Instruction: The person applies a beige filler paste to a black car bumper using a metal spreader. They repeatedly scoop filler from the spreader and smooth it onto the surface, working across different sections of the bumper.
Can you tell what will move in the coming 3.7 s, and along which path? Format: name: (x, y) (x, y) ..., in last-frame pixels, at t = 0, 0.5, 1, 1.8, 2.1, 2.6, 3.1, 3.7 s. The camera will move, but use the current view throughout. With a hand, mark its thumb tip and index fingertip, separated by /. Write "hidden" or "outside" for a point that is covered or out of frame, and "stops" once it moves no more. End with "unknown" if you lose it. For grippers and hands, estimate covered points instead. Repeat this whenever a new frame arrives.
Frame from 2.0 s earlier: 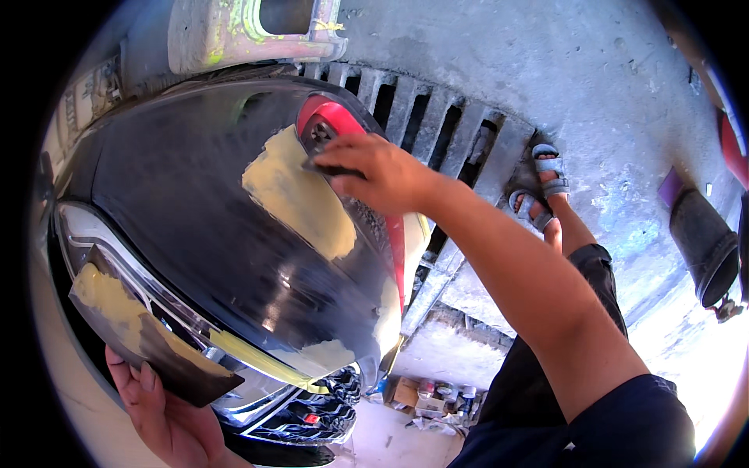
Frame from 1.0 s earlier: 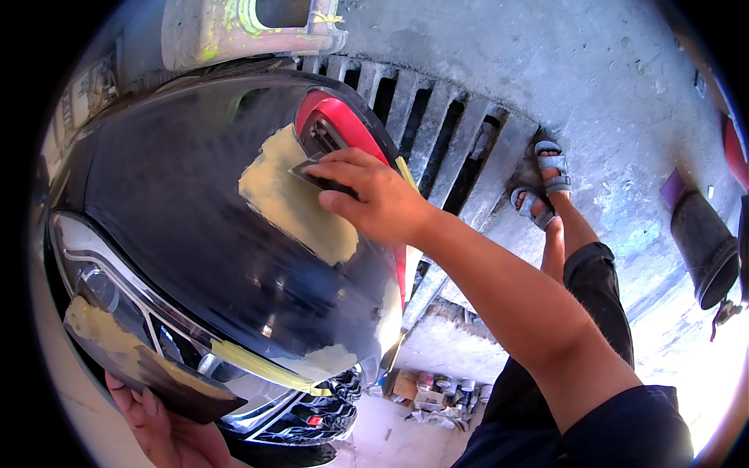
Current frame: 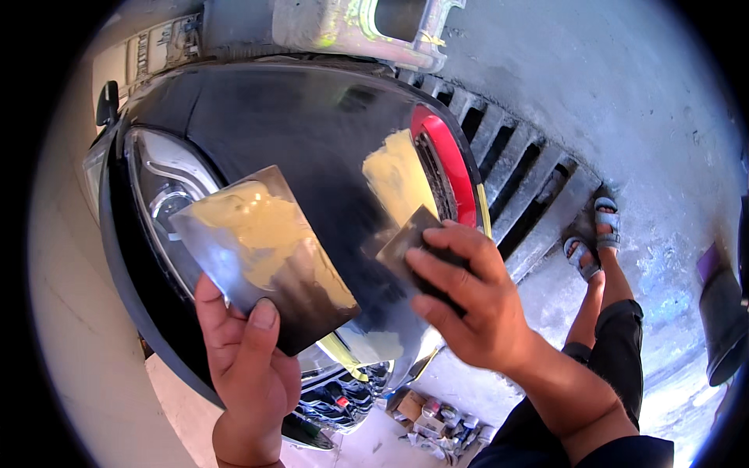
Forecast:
wide metal plate loaded with beige filler: (267, 257) (246, 262) (216, 289) (206, 290) (208, 290) stops
narrow metal filler spreader: (421, 255) (455, 231) (439, 218) (434, 231) (436, 209) (425, 173) (423, 168) (436, 179)
left hand: (261, 311)/(229, 248) (241, 312)/(204, 256) (196, 323)/(168, 270) (182, 321)/(165, 277) (185, 323)/(164, 277) (191, 324)/(165, 275) (194, 322)/(169, 273) (191, 327)/(168, 278)
right hand: (424, 302)/(419, 261) (452, 257)/(448, 225) (444, 234)/(436, 210) (436, 251)/(437, 224) (439, 232)/(436, 207) (426, 195)/(424, 170) (422, 182)/(420, 165) (431, 184)/(425, 165)

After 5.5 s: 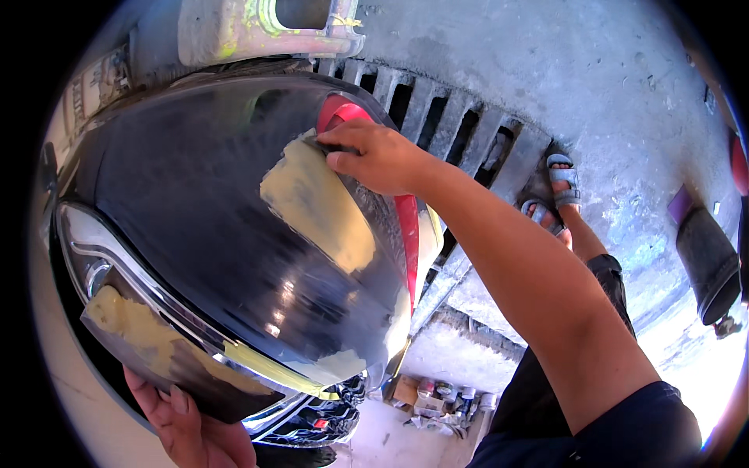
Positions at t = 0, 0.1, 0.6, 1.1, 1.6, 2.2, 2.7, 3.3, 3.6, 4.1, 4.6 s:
wide metal plate loaded with beige filler: (173, 358) (169, 365) (169, 368) (171, 365) (175, 362) (171, 363) (169, 363) (172, 352) (200, 364) (246, 402) (202, 384)
narrow metal filler spreader: (331, 146) (340, 164) (387, 206) (393, 247) (383, 250) (374, 250) (372, 236) (402, 243) (339, 237) (227, 312) (174, 299)
left hand: (165, 392)/(133, 338) (162, 399)/(129, 346) (158, 406)/(128, 356) (164, 398)/(131, 349) (166, 400)/(129, 344) unknown
right hand: (334, 163)/(326, 139) (343, 181)/(330, 157) (383, 221)/(371, 191) (393, 257)/(382, 230) (388, 262)/(376, 238) (384, 263)/(369, 238) (379, 245)/(367, 220) (400, 253)/(389, 235) (356, 216)/(304, 200) (264, 187)/(203, 239) (343, 155)/(322, 132)

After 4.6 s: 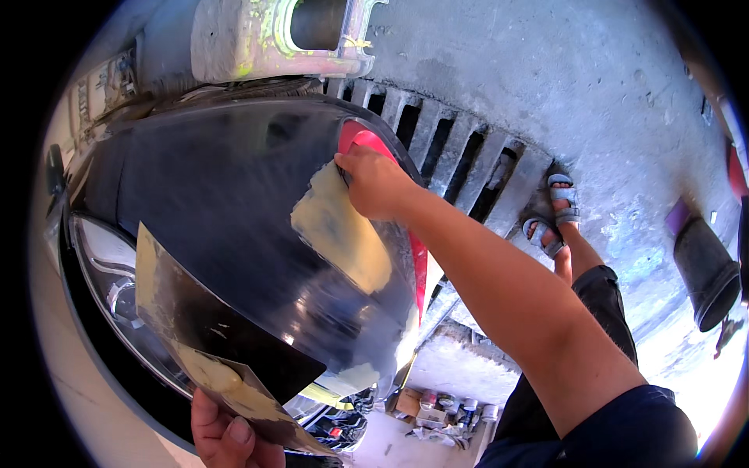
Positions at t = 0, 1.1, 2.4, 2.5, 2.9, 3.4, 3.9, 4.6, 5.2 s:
wide metal plate loaded with beige filler: (246, 398) (226, 391) (237, 389) (236, 389) (233, 388) (234, 383) (238, 370) outside hidden
narrow metal filler spreader: (217, 322) (203, 314) (210, 315) (210, 314) (206, 313) (207, 304) (170, 289) outside hidden
left hand: (235, 428)/(209, 361) (217, 437)/(193, 363) (222, 433)/(199, 360) (222, 434)/(199, 362) (218, 434)/(196, 362) (224, 429)/(206, 350) (230, 408)/(212, 349) outside unknown
right hand: (362, 182)/(341, 159) (325, 320)/(325, 250) (329, 232)/(358, 184) (333, 248)/(361, 197) (330, 230)/(362, 189) (351, 246)/(376, 215) (434, 343)/(448, 337) outside unknown

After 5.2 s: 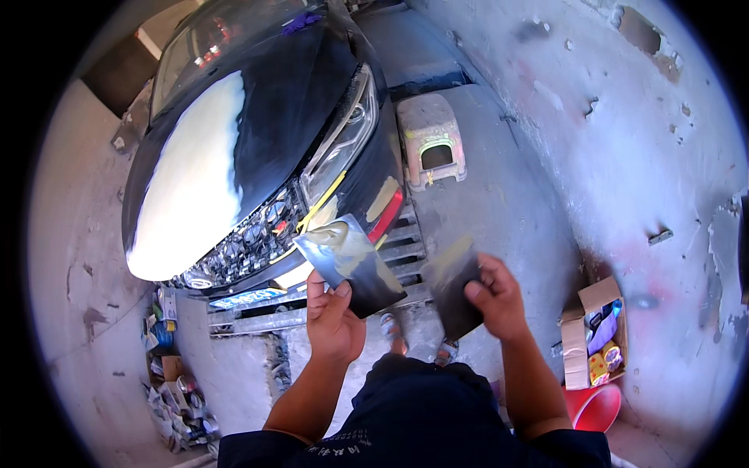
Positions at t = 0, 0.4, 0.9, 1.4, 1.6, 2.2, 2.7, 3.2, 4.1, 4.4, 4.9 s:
wide metal plate loaded with beige filler: (351, 266) (291, 333) (207, 395) (200, 435) (183, 429) (160, 414) (166, 434) (156, 420) (121, 342) (119, 312) (119, 296)
narrow metal filler spreader: (456, 288) (383, 331) (227, 399) (177, 423) (178, 403) (152, 397) (144, 388) (158, 366) (144, 320) (138, 314) (122, 307)
left hand: (346, 287)/(331, 256) (306, 364)/(279, 334) (223, 421)/(207, 404) (200, 439)/(191, 427) (184, 437)/(175, 427) (163, 419)/(159, 416) (168, 439)/(165, 438) (156, 424)/(155, 422) (120, 345)/(120, 341) (117, 314)/(117, 308) (117, 298)/(119, 291)
right hand: (469, 284)/(468, 254) (396, 331)/(394, 307) (227, 398)/(219, 376) (187, 423)/(176, 429) (184, 399)/(174, 410) (161, 397)/(153, 404) (142, 386)/(143, 388) (155, 368)/(158, 365) (141, 321)/(145, 316) (136, 317)/(140, 311) (122, 315)/(120, 306)

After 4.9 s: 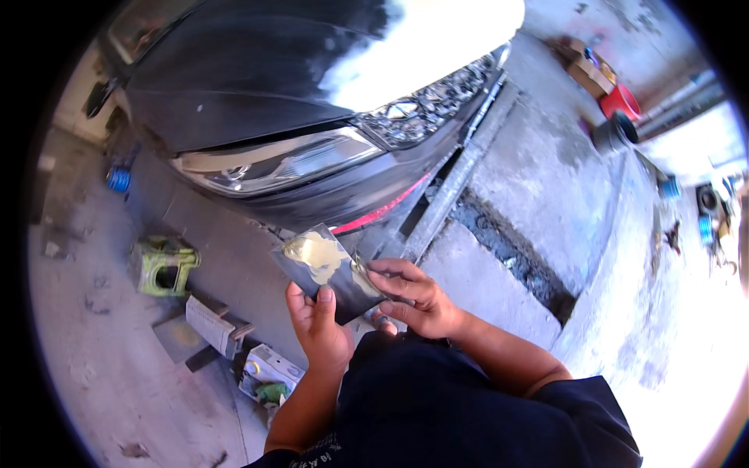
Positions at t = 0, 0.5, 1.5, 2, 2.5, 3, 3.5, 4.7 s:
wide metal plate loaded with beige filler: (328, 271) (331, 260) (448, 250) (442, 244) (429, 224) (430, 224) (425, 209) (399, 213)
narrow metal filler spreader: (377, 281) (414, 268) (493, 201) (435, 185) (401, 199) (400, 199) (447, 204) (438, 183)
left hand: (324, 291)/(308, 266) (334, 289)/(315, 260) (446, 254)/(441, 246) (436, 235)/(429, 230) (429, 229)/(423, 221) (428, 229)/(422, 222) (426, 216)/(419, 207) (404, 223)/(391, 218)
right hand: (385, 312)/(369, 280) (407, 310)/(405, 278) (493, 208)/(488, 194) (435, 199)/(441, 169) (404, 211)/(408, 181) (403, 212)/(406, 182) (453, 217)/(444, 200) (437, 196)/(436, 181)

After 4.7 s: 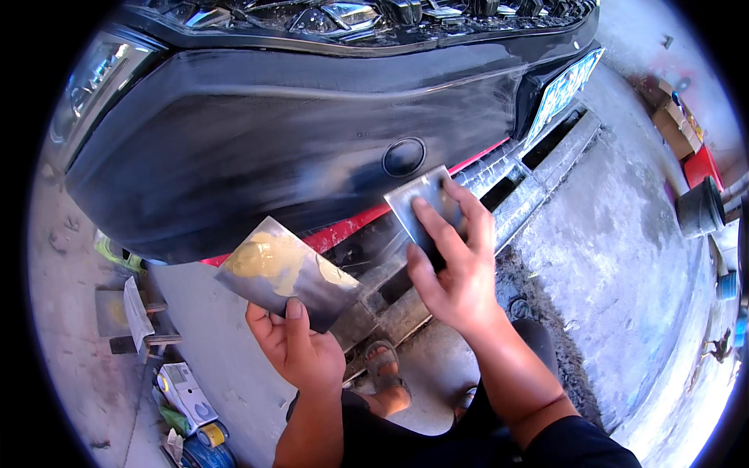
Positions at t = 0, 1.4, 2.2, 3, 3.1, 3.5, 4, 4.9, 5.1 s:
narrow metal filler spreader: (427, 213) (384, 160) (384, 158) (389, 164) (384, 157) (386, 160) (384, 158) (387, 169) (379, 156)
right hand: (420, 253)/(420, 205) (371, 203)/(367, 153) (367, 196)/(369, 148) (376, 209)/(381, 156) (370, 200)/(374, 148) (370, 203)/(379, 148) (366, 198)/(372, 146) (373, 215)/(376, 162) (363, 200)/(367, 149)

